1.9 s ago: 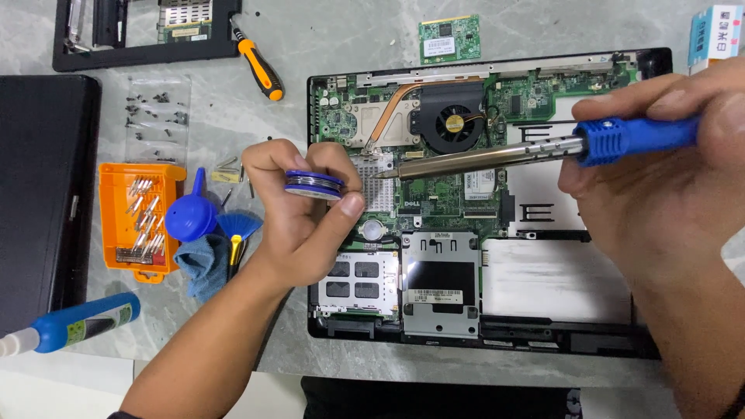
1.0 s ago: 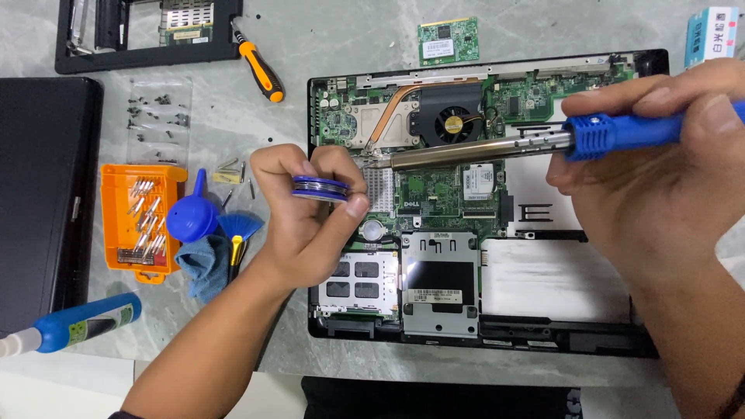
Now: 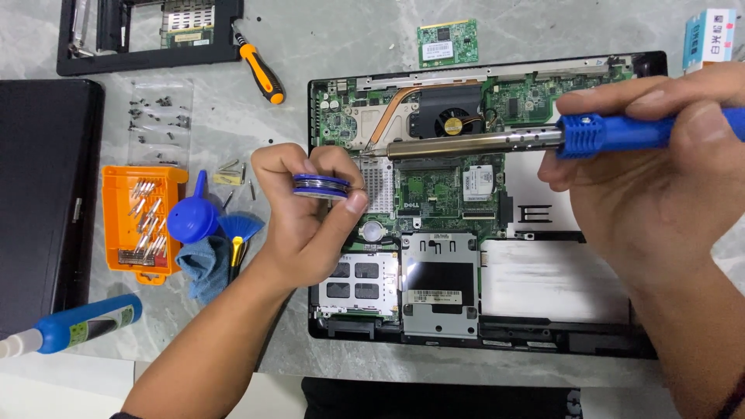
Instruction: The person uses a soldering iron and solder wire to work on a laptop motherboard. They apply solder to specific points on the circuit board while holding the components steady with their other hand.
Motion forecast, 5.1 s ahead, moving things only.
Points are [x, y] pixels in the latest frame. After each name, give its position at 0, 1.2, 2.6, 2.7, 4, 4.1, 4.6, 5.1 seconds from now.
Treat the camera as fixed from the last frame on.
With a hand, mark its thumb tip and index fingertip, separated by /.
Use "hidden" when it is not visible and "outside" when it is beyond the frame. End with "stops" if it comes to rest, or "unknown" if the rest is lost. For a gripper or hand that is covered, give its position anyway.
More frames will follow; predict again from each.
right hand: [691, 104]/[642, 108] [685, 107]/[644, 110] [686, 103]/[642, 108] [684, 101]/[643, 108] [673, 106]/[632, 112] [682, 103]/[640, 109] stops

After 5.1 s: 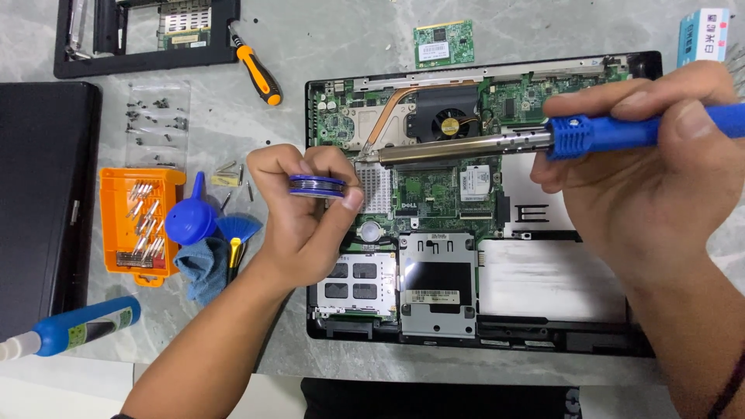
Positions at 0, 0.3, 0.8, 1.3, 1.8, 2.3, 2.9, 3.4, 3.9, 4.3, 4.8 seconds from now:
blue-handled soldering iron: [561, 137] [566, 136] [564, 137] [565, 136] [558, 140] [559, 140] [557, 137] [561, 133] [563, 131] [568, 131] [646, 150]
blue solder wire spool: [315, 186] [318, 186] [317, 185] [312, 184] [310, 185] [312, 184] [311, 184] [310, 180] [311, 179] [313, 181] [352, 181]
left hand: [354, 189]/[307, 185] [354, 187]/[307, 183] [355, 186]/[308, 185] [351, 190]/[302, 185] [350, 190]/[303, 184] [350, 191]/[303, 184] [349, 191]/[301, 183] [347, 186]/[301, 179] [347, 186]/[302, 179] [350, 188]/[303, 181] [367, 192]/[347, 183]
right hand: [675, 104]/[634, 113] [682, 101]/[637, 109] [677, 104]/[637, 109] [673, 105]/[628, 116] [663, 108]/[619, 120] [664, 111]/[619, 119] [665, 103]/[620, 116] [671, 101]/[627, 110] [673, 101]/[627, 110] [684, 100]/[636, 110] outside/[743, 125]

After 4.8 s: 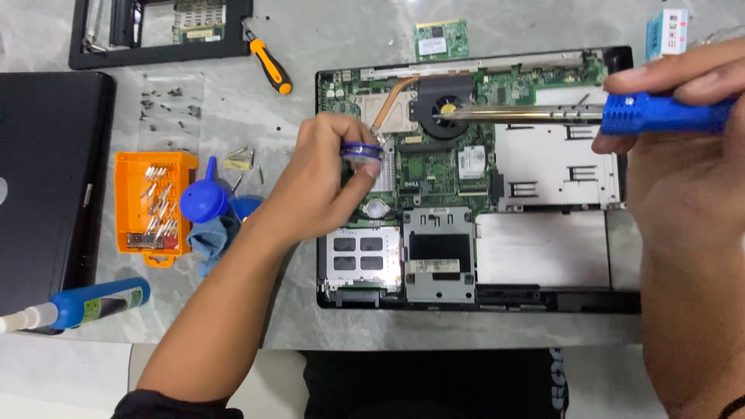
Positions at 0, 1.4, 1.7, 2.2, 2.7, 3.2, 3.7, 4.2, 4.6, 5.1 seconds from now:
blue-handled soldering iron: [617, 114] [469, 277] [713, 295] outside outside outside [707, 221] [697, 228] [675, 266] [675, 266]
blue solder wire spool: [362, 152] [363, 152] [357, 136] [338, 133] [344, 144] [343, 144] [342, 159] [338, 160] [302, 121] [93, 80]
left hand: [375, 163]/[358, 154] [338, 141]/[362, 131] [349, 134]/[353, 117] [327, 120]/[347, 107] [332, 133]/[324, 110] [333, 132]/[324, 111] [350, 157]/[358, 140] [342, 154]/[349, 129] [293, 105]/[276, 83] [68, 82]/[36, 76]
right hand: outside/[692, 89] [576, 270]/[598, 253] [652, 300]/[686, 256] outside [737, 240]/outside [725, 225]/[741, 204] [706, 221]/outside [699, 234]/outside [701, 205]/outside [273, 61]/[263, 43]

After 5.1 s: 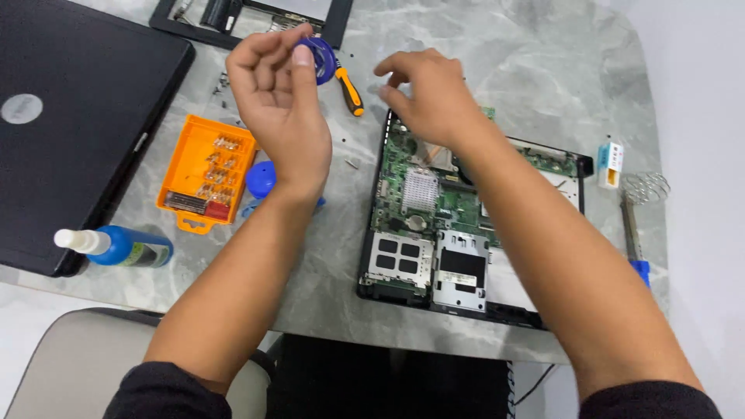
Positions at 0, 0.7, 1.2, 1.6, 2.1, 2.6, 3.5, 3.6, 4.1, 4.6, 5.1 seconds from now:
blue solder wire spool: [315, 61] [369, 92] [388, 116] [378, 109] [381, 111] [393, 116] [438, 161] [440, 164] [455, 190] [447, 167] [443, 162]
orange and black screwdriver: [348, 90] [530, 86] [584, 206] [629, 198] [608, 197] [595, 198] [599, 273] [598, 272] [614, 277] stops
open laptop base with motherboard: [469, 221] [469, 221] [482, 220] [483, 217] [481, 219] [480, 220] [486, 222] stops
left hand: [299, 55]/[277, 43] [361, 85]/[339, 65] [383, 107]/[366, 93] [375, 103]/[359, 92] [377, 103]/[361, 94] [392, 106]/[374, 95] [444, 152]/[448, 135] [447, 156]/[451, 140] [472, 189]/[471, 158] [461, 175]/[459, 129] [447, 157]/[467, 151]
right hand: [383, 89]/[376, 74] [538, 102]/[535, 106] [612, 222]/[597, 208] [648, 224]/[617, 209] [631, 217]/[605, 220] [618, 214]/[593, 221] [610, 296]/[608, 293] [607, 296]/[606, 289] [486, 201]/[490, 192] [499, 176]/[498, 184] [512, 201]/[509, 204]

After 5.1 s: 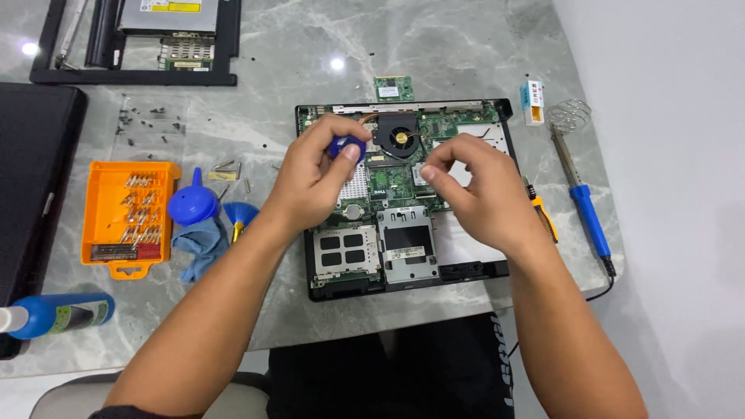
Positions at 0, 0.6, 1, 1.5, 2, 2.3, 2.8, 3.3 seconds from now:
blue solder wire spool: [348, 148] [347, 174] [346, 184] [333, 169] [314, 155] [304, 152] [309, 162] [309, 158]
orange and black screwdriver: [542, 215] [542, 215] [542, 215] [542, 210] [542, 206] [539, 141] [447, 54] [453, 60]
left hand: [350, 142]/[367, 131] [378, 171]/[380, 171] [377, 187]/[375, 185] [361, 155]/[371, 156] [341, 137]/[346, 132] [330, 129]/[333, 124] [335, 143]/[340, 145] [336, 145]/[341, 144]
right hand: [428, 169]/[426, 172] [425, 179]/[425, 183] [426, 185]/[420, 180] [492, 176]/[494, 155] [546, 227]/[543, 211] [544, 154]/[546, 139] [463, 66]/[453, 52] [612, 68]/[620, 51]

